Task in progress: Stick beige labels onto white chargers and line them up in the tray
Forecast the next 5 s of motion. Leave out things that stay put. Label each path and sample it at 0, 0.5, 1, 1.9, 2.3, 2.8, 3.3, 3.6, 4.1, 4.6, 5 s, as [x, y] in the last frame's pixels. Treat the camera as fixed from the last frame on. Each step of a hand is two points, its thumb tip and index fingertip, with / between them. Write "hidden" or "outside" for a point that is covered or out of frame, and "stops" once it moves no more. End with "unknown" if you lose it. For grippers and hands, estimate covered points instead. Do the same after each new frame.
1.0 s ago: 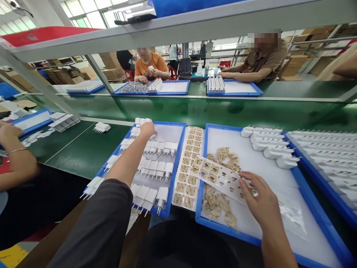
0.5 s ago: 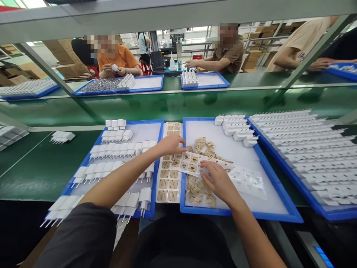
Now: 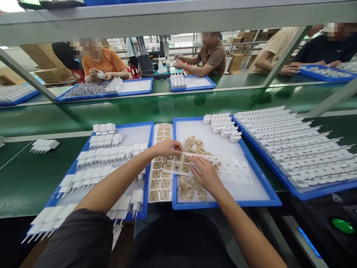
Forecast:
white charger: [207, 118] [207, 118] [207, 118] [199, 133] [172, 181] [171, 188] [168, 190] [168, 189] [166, 190] [163, 188] [163, 188]
beige label: hidden [193, 160] [201, 162] [209, 162] [180, 209] [174, 196] [170, 191] [169, 191] [168, 192] stops
left hand: [183, 154]/[182, 154] [191, 161]/[190, 155] [186, 150]/[186, 149] [204, 137]/[201, 125] [173, 192]/[170, 174] [171, 196]/[171, 178] [170, 197]/[166, 182] [170, 197]/[165, 182] [170, 197]/[165, 184] [167, 195]/[160, 188] [168, 195]/[163, 193]
right hand: [192, 166]/[187, 161] [194, 161]/[190, 163] [209, 160]/[206, 161] [208, 166]/[206, 166] [187, 199]/[188, 200] [178, 189]/[179, 189] [176, 183]/[177, 183] [175, 184]/[177, 184] [171, 185]/[174, 184] [171, 184]/[170, 179] [168, 186]/[169, 184]

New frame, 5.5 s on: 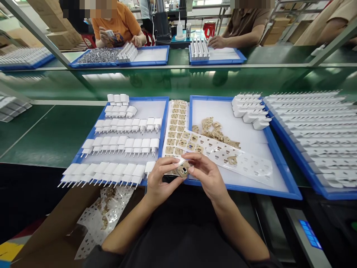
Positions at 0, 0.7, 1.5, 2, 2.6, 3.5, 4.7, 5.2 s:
white backing sheet with beige labels: [226, 156] [223, 154] [224, 152] [224, 155] [227, 154] [224, 148] stops
white charger: [182, 167] [164, 152] [132, 100] stops
white charger: hidden [237, 101] [237, 101] [237, 101] [237, 101] [237, 101] [241, 108] [189, 159]
beige label: hidden hidden hidden hidden hidden [206, 148] [235, 148] [214, 170]
left hand: [184, 175]/[179, 167] [164, 156]/[158, 146] [137, 96]/[131, 97] [166, 104]/[163, 103] [196, 144]/[196, 140] [206, 141]/[197, 140] [246, 115]/[248, 109] [192, 170]/[193, 149]
right hand: [189, 166]/[186, 159] [222, 139]/[226, 131] [216, 143]/[214, 138] [207, 149]/[204, 144] [205, 153]/[200, 146] [210, 149]/[204, 150] [235, 149]/[234, 150] [222, 165]/[224, 167]

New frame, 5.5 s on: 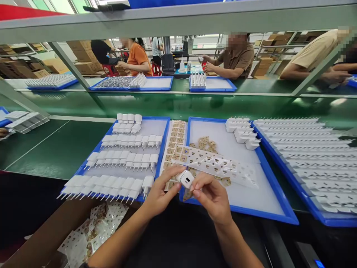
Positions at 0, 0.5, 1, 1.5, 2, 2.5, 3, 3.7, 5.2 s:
white charger: [186, 178] [180, 182] [180, 182] [180, 183] [179, 183] [177, 183] [177, 182] [179, 187] [173, 179]
beige label: [189, 194] [185, 185] [181, 184] [181, 184] [179, 184] [178, 184] [178, 186] [180, 188] [194, 186]
left hand: [181, 186]/[185, 169] [181, 190]/[183, 173] [181, 190]/[184, 172] [181, 190]/[184, 173] [180, 189]/[184, 173] [180, 188]/[180, 176] [180, 187]/[181, 179] [181, 193]/[181, 178] [173, 185]/[172, 172]
right hand: [193, 192]/[195, 193] [190, 181]/[192, 181] [189, 178]/[190, 178] [187, 178]/[188, 179] [184, 179]/[186, 179] [186, 178]/[186, 175] [182, 180]/[183, 179] [185, 182]/[182, 183] [198, 180]/[198, 180]

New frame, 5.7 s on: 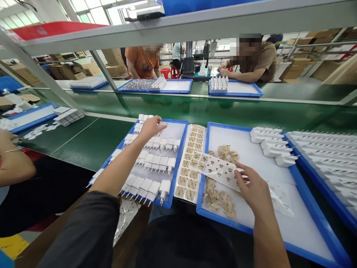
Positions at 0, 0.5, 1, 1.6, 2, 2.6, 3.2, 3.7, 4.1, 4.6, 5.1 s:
white backing sheet with beige labels: [237, 178] [241, 178] [239, 179] [246, 184] [245, 185] [239, 188] stops
white charger: [160, 125] [162, 132] stops
white charger: [256, 136] [256, 136] [256, 136] [256, 136] [256, 136] [256, 136] [249, 141] [197, 189] [196, 193] stops
beige label: hidden hidden hidden [218, 171] [219, 173] [241, 182] [251, 181] [203, 215] [205, 204] [199, 198] [199, 198]
left hand: [167, 127]/[162, 123] [171, 125]/[168, 122] [202, 162]/[200, 154] [218, 168]/[216, 161] [216, 166]/[213, 159] [248, 143]/[249, 133] [261, 147]/[250, 135] [201, 206]/[193, 186] [198, 204]/[197, 186] stops
right hand: [235, 171]/[233, 165] [228, 174]/[223, 170] [219, 179]/[213, 173] [222, 171]/[216, 165] [226, 174]/[221, 173] [239, 182]/[238, 182] [248, 185]/[252, 185] [209, 212]/[211, 214] [212, 199]/[212, 199] [206, 192]/[206, 193] [206, 192]/[206, 193]

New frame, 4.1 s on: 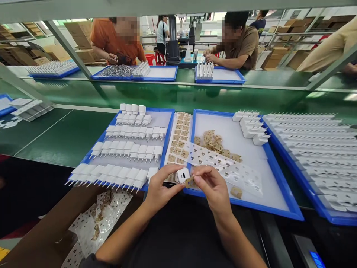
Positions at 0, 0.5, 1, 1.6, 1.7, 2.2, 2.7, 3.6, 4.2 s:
beige label: [190, 182] [184, 177] [184, 177] [182, 177] [182, 177] [180, 177] [181, 176] [181, 180] [177, 174]
left hand: [184, 183]/[182, 167] [185, 183]/[183, 168] [185, 183]/[183, 168] [184, 181]/[183, 168] [184, 181]/[183, 168] [182, 180]/[183, 169] [182, 183]/[179, 168] [183, 180]/[181, 176] [178, 179]/[175, 168]
right hand: [195, 177]/[196, 177] [190, 172]/[191, 172] [190, 171]/[191, 172] [185, 173]/[188, 172] [185, 173]/[188, 172] [184, 172]/[187, 172] [187, 169]/[189, 165] [183, 172]/[183, 171] [182, 177]/[180, 178]

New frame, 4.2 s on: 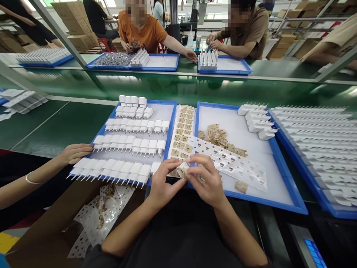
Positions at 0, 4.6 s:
left hand: [184, 175]/[181, 164] [93, 174]/[102, 176]
right hand: [190, 173]/[187, 175] [141, 133]/[142, 128]

